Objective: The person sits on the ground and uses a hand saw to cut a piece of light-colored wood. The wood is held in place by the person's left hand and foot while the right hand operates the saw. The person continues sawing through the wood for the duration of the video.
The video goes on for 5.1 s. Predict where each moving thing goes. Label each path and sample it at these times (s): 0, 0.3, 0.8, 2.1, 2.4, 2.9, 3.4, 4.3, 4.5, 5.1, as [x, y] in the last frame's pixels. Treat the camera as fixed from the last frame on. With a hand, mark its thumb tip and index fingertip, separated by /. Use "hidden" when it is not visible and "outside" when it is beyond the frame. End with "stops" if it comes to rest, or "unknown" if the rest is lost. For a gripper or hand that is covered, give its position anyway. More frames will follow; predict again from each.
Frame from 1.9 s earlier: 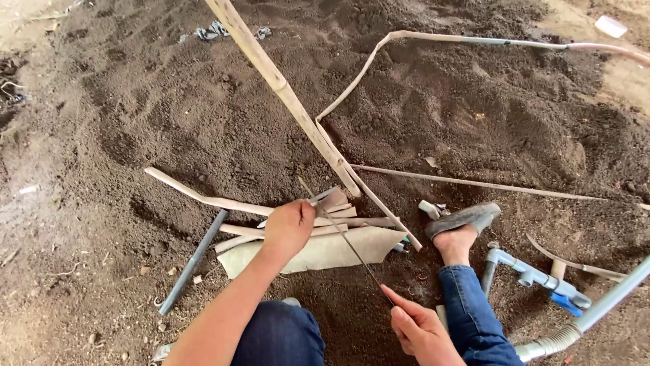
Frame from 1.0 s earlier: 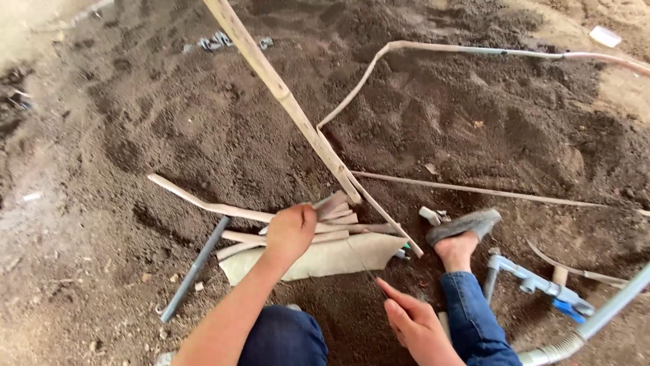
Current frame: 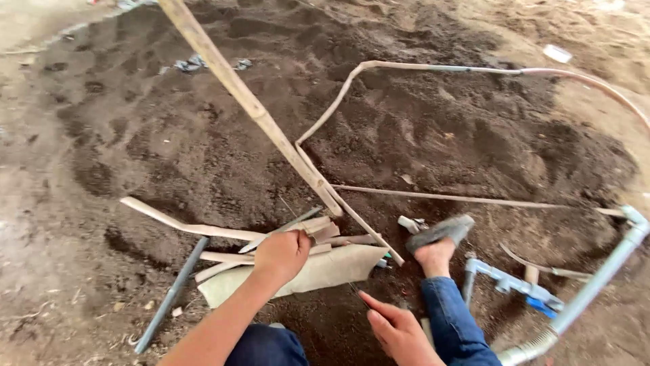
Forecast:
thin hacksaw blade: [323, 250] [321, 260] [322, 247] [326, 248] [337, 246] [326, 233] [330, 247] [334, 248] [330, 237] [324, 254]
short light-colored tube piece: [316, 235] [297, 222] [323, 238] [319, 233] [341, 243] [332, 239] [313, 220] [326, 233] [331, 235] [308, 230]
left hand: [303, 236]/[294, 253] [281, 224]/[277, 242] [309, 236]/[306, 250] [304, 232]/[301, 252] [327, 242]/[317, 257] [315, 238]/[313, 257] [295, 220]/[296, 238] [311, 232]/[306, 255] [319, 235]/[310, 248] [292, 230]/[290, 246]
right hand: [372, 315]/[359, 297] [370, 323]/[357, 304] [358, 304]/[349, 283] [374, 317]/[362, 294] [371, 306]/[363, 283] [369, 304]/[361, 281] [381, 322]/[370, 300] [377, 313]/[367, 293] [375, 307]/[366, 284] [375, 324]/[362, 303]

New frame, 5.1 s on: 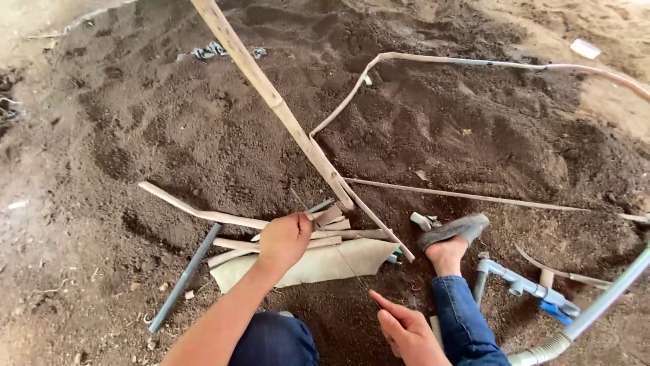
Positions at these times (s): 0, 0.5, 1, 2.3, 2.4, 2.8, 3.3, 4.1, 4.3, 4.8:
thin hacksaw blade: [333, 244] [333, 232] [337, 226] [336, 237] [341, 231] [336, 226] [338, 226] [343, 223] [334, 239] [337, 227]
short light-colored tube piece: [319, 220] [344, 235] [343, 229] [326, 219] [348, 231] [338, 222] [338, 221] [352, 235] [329, 223] [350, 239]
left hand: [304, 219]/[300, 235] [326, 233]/[315, 257] [326, 227]/[323, 242] [310, 217]/[310, 233] [332, 232]/[329, 249] [322, 222]/[316, 235] [322, 217]/[316, 235] [339, 232]/[328, 243] [314, 220]/[310, 237] [336, 235]/[324, 247]
right hand: [382, 316]/[370, 295] [370, 298]/[363, 276] [373, 290]/[366, 268] [378, 308]/[368, 287] [373, 294]/[368, 271] [374, 297]/[365, 275] [376, 296]/[368, 275] [376, 288]/[367, 269] [380, 309]/[369, 288] [369, 288]/[360, 269]

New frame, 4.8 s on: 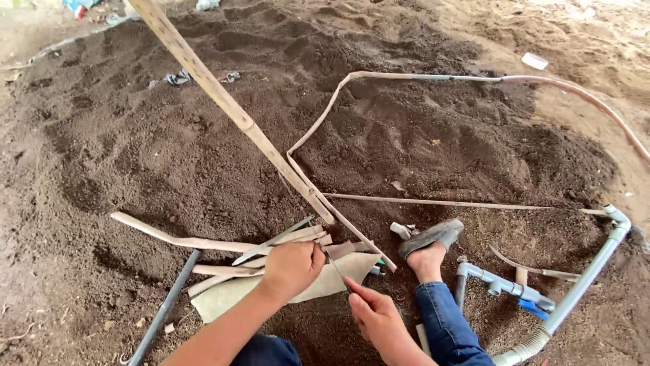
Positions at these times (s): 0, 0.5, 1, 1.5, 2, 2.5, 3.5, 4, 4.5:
thin hacksaw blade: [317, 241] [315, 249] [312, 262] [331, 262] [333, 252] [329, 238] [316, 236] [318, 252] [359, 227]
short light-colored tube piece: [330, 252] [316, 245] [293, 226] [309, 232] [325, 242] [334, 245] [327, 246] [305, 230] [300, 223]
left hand: [316, 249]/[306, 262] [299, 245]/[301, 257] [278, 229]/[275, 244] [291, 232]/[289, 248] [308, 241]/[303, 259] [319, 240]/[309, 256] [310, 242]/[303, 261] [287, 232]/[286, 248] [291, 226]/[299, 239]
right hand: [352, 300]/[343, 280] [352, 306]/[342, 286] [357, 322]/[344, 302] [379, 327]/[368, 304] [377, 314]/[368, 294] [365, 294]/[355, 275] [354, 295]/[344, 278] [362, 318]/[352, 298] [392, 306]/[377, 286]

